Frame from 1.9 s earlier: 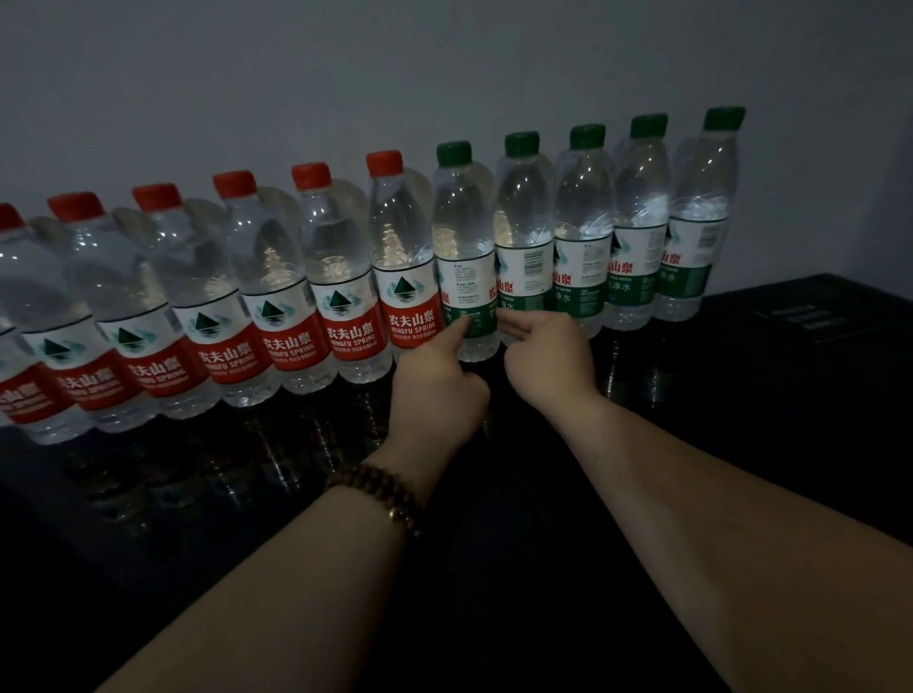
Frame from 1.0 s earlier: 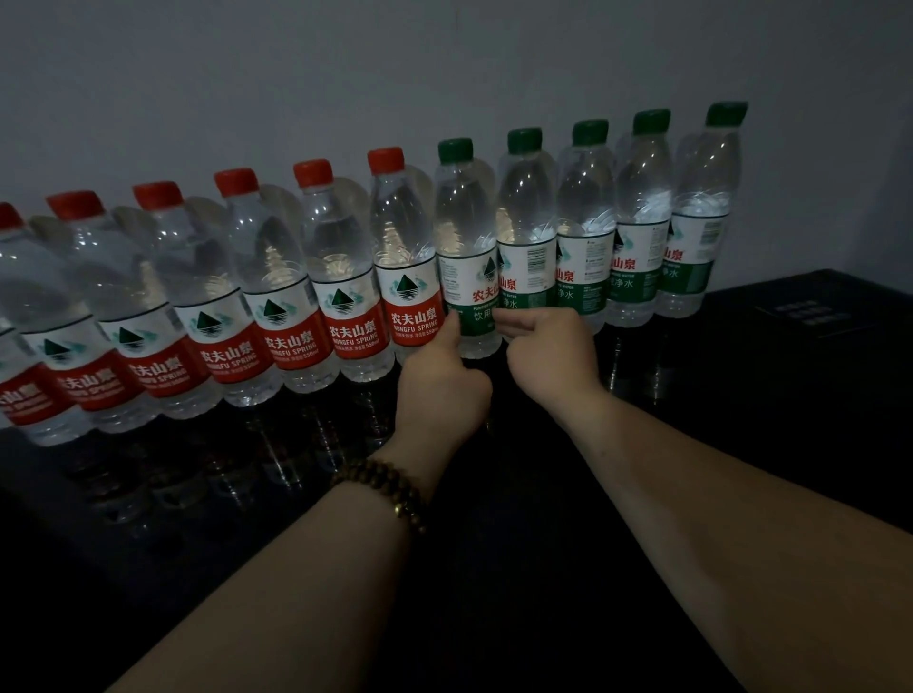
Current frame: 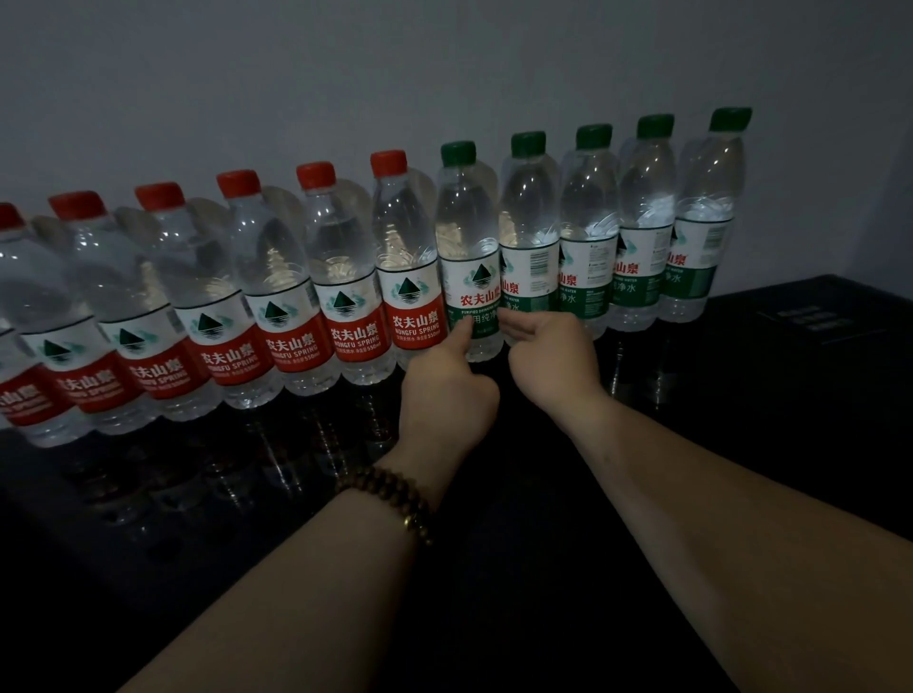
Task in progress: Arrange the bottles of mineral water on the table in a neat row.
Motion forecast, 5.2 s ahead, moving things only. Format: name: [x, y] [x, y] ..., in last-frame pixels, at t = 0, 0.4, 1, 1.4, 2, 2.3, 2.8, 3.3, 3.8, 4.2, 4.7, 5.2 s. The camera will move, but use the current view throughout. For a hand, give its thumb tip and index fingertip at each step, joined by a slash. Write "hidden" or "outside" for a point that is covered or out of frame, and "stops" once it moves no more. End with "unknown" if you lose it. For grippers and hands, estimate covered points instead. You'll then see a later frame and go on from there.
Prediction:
left hand: [468, 385]/[460, 311] [470, 384]/[462, 311] [506, 366]/[513, 342] [510, 367]/[511, 321] [512, 366]/[514, 318] [517, 364]/[507, 314] [514, 371]/[510, 308] [566, 381]/[567, 312] [574, 373]/[575, 319] [580, 370]/[568, 300] [595, 373]/[575, 298] [592, 373]/[572, 300]
right hand: [518, 359]/[494, 313] [519, 353]/[490, 317] [566, 327]/[555, 296] [557, 328]/[549, 290] [558, 328]/[550, 290] [557, 327]/[552, 292] [602, 326]/[601, 290] [655, 332]/[634, 297] [624, 336]/[606, 291] [623, 342]/[593, 280] [622, 339]/[602, 284] [626, 338]/[604, 289]

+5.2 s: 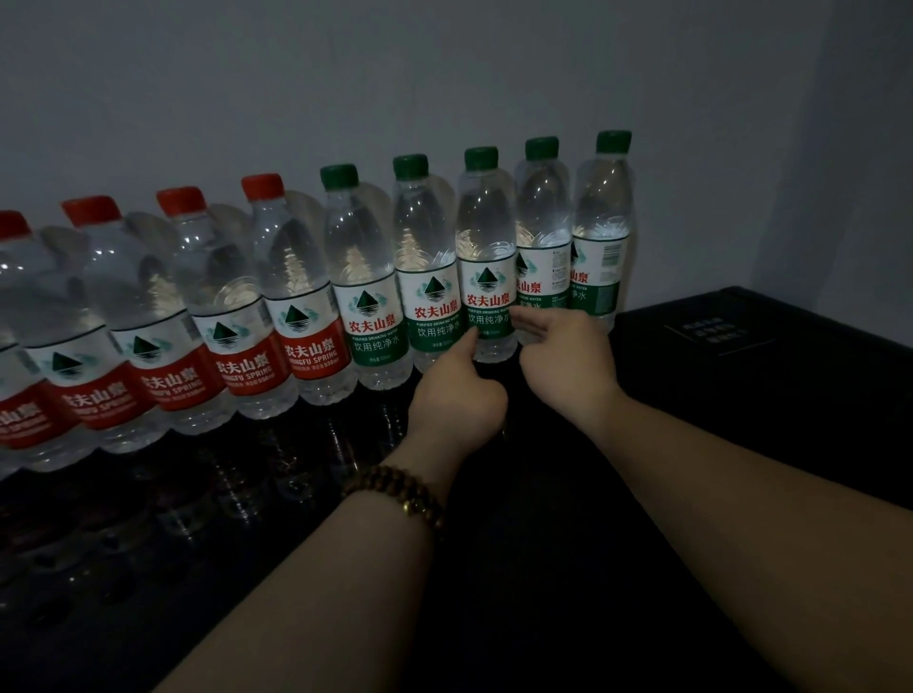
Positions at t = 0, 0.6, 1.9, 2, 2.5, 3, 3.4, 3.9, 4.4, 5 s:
left hand: [489, 396]/[475, 320] [490, 396]/[476, 321] [534, 378]/[540, 329] [538, 378]/[538, 326] [537, 369]/[539, 313] [544, 374]/[548, 310] [550, 378]/[539, 304] [551, 375]/[543, 303] [546, 374]/[542, 304] [556, 380]/[558, 301]
right hand: [533, 357]/[512, 308] [534, 362]/[517, 305] [586, 316]/[572, 298] [583, 320]/[571, 295] [578, 323]/[569, 289] [580, 325]/[568, 294] [573, 328]/[564, 296] [569, 329]/[558, 299] [603, 315]/[606, 286] [596, 316]/[581, 286]

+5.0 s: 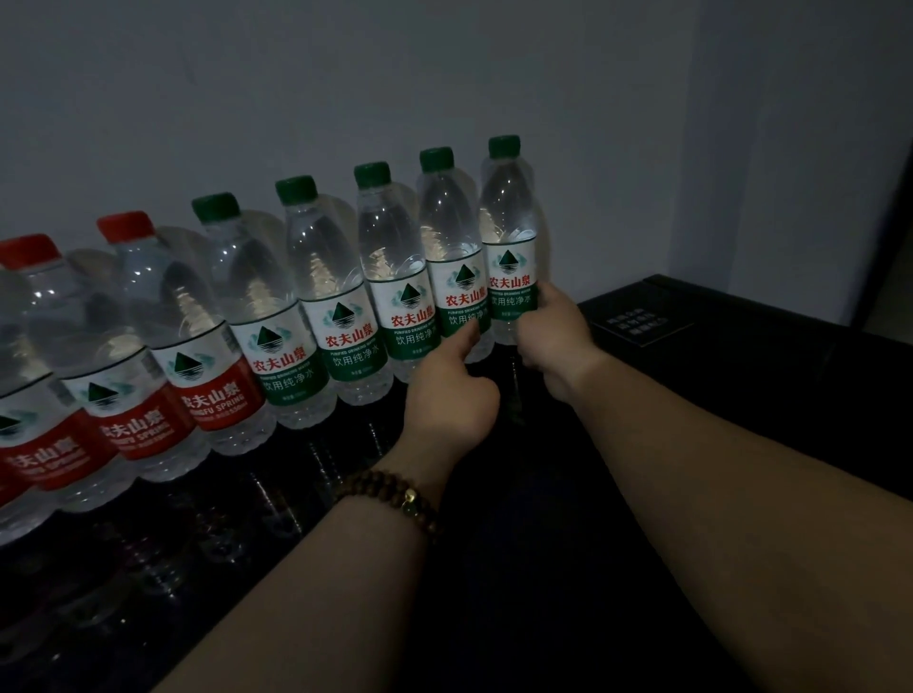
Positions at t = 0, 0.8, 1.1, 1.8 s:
left hand: [482, 394]/[476, 312] [472, 392]/[456, 312] stops
right hand: [519, 322]/[502, 293] [506, 311]/[522, 296] [511, 309]/[530, 294] [509, 315]/[517, 286]

